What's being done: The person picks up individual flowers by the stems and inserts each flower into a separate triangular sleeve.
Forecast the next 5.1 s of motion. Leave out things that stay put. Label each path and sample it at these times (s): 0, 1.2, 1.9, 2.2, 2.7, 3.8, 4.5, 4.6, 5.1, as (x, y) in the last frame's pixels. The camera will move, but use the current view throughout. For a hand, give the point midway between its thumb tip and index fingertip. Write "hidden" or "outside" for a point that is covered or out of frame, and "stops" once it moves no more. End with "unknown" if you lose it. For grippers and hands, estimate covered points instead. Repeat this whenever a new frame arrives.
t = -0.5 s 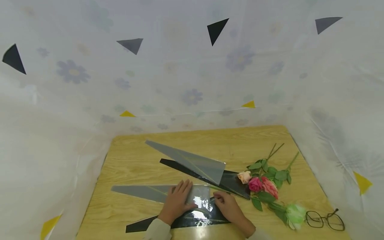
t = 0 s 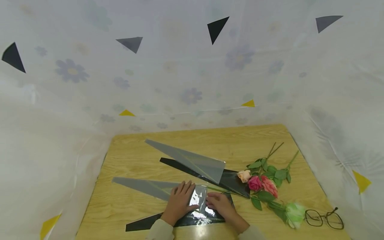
grey translucent triangular sleeve: (172, 192) (170, 193) (181, 198) (183, 196) (185, 197) (209, 195) (207, 198) (207, 199) (202, 201)
left hand: (199, 195) (197, 198) (198, 193) (199, 193) (201, 194) (178, 197) (188, 196) (191, 196) (203, 199)
right hand: (209, 196) (201, 191) (217, 181) (216, 186) (212, 191) (241, 190) (237, 194) (236, 196) (224, 199)

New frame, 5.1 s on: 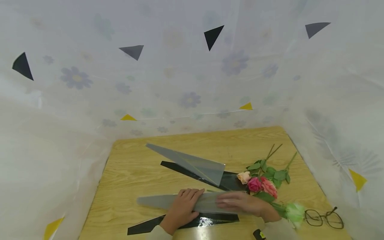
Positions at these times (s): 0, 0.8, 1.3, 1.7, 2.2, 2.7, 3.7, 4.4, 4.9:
grey translucent triangular sleeve: (203, 202) (190, 197) (175, 196) (170, 195) (168, 196) (166, 195) (167, 197) (171, 197) (175, 198)
pale green rose: (294, 214) (294, 214) (294, 214) (294, 213) (297, 215) (299, 217) (288, 210) (277, 209) (268, 206)
left hand: (203, 201) (195, 196) (181, 194) (175, 193) (173, 193) (172, 193) (174, 195) (178, 195) (183, 197)
right hand: (224, 199) (223, 196) (245, 193) (254, 200) (259, 202) (260, 205) (249, 198) (237, 200) (229, 201)

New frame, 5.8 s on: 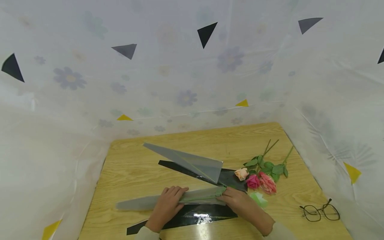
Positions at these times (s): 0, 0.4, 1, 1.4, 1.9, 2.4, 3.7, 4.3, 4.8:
grey translucent triangular sleeve: (182, 199) (182, 199) (176, 194) (175, 193) (178, 193) (182, 193) (191, 195) (195, 198) (189, 197)
pale green rose: (257, 199) (254, 194) (244, 189) (244, 186) (237, 185) (229, 186) (212, 194) (211, 197) (209, 196)
left hand: (189, 197) (187, 196) (181, 191) (180, 190) (182, 191) (186, 193) (195, 194) stops
right hand: (222, 200) (228, 195) (254, 179) (251, 179) (246, 183) (237, 184) (222, 193) (219, 196) (222, 193)

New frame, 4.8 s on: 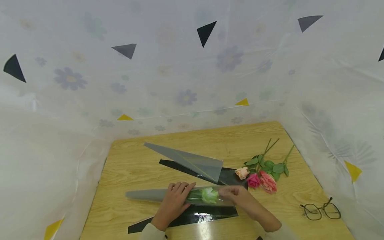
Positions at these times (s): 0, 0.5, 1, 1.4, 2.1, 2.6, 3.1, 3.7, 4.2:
grey translucent triangular sleeve: (190, 196) (195, 197) (195, 199) (193, 198) (201, 199) (205, 202) (211, 201) (213, 199) (212, 192)
pale green rose: (209, 195) (212, 197) (216, 200) (214, 197) (219, 198) (223, 202) (233, 200) (241, 197) (245, 190)
left hand: (196, 194) (190, 194) (191, 196) (188, 196) (198, 198) (202, 200) (194, 200) (189, 199) (186, 195)
right hand: (222, 192) (224, 193) (226, 197) (233, 192) (211, 202) (214, 202) (224, 199) (234, 195) (235, 190)

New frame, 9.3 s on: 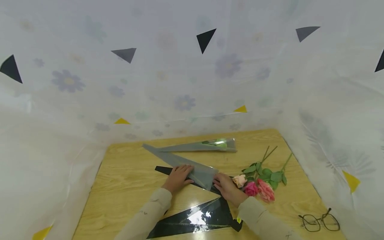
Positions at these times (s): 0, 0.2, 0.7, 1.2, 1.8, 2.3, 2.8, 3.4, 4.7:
grey translucent triangular sleeve: (189, 167) (189, 168) (186, 172) (195, 176) (202, 187) (205, 198) (211, 199) (201, 204) (207, 203)
left hand: (195, 175) (196, 175) (198, 178) (192, 174) (193, 184) (190, 192) (183, 193) (176, 200) (188, 206)
right hand: (217, 176) (214, 177) (211, 177) (223, 180) (236, 193) (239, 205) (246, 206) (240, 195) (244, 199)

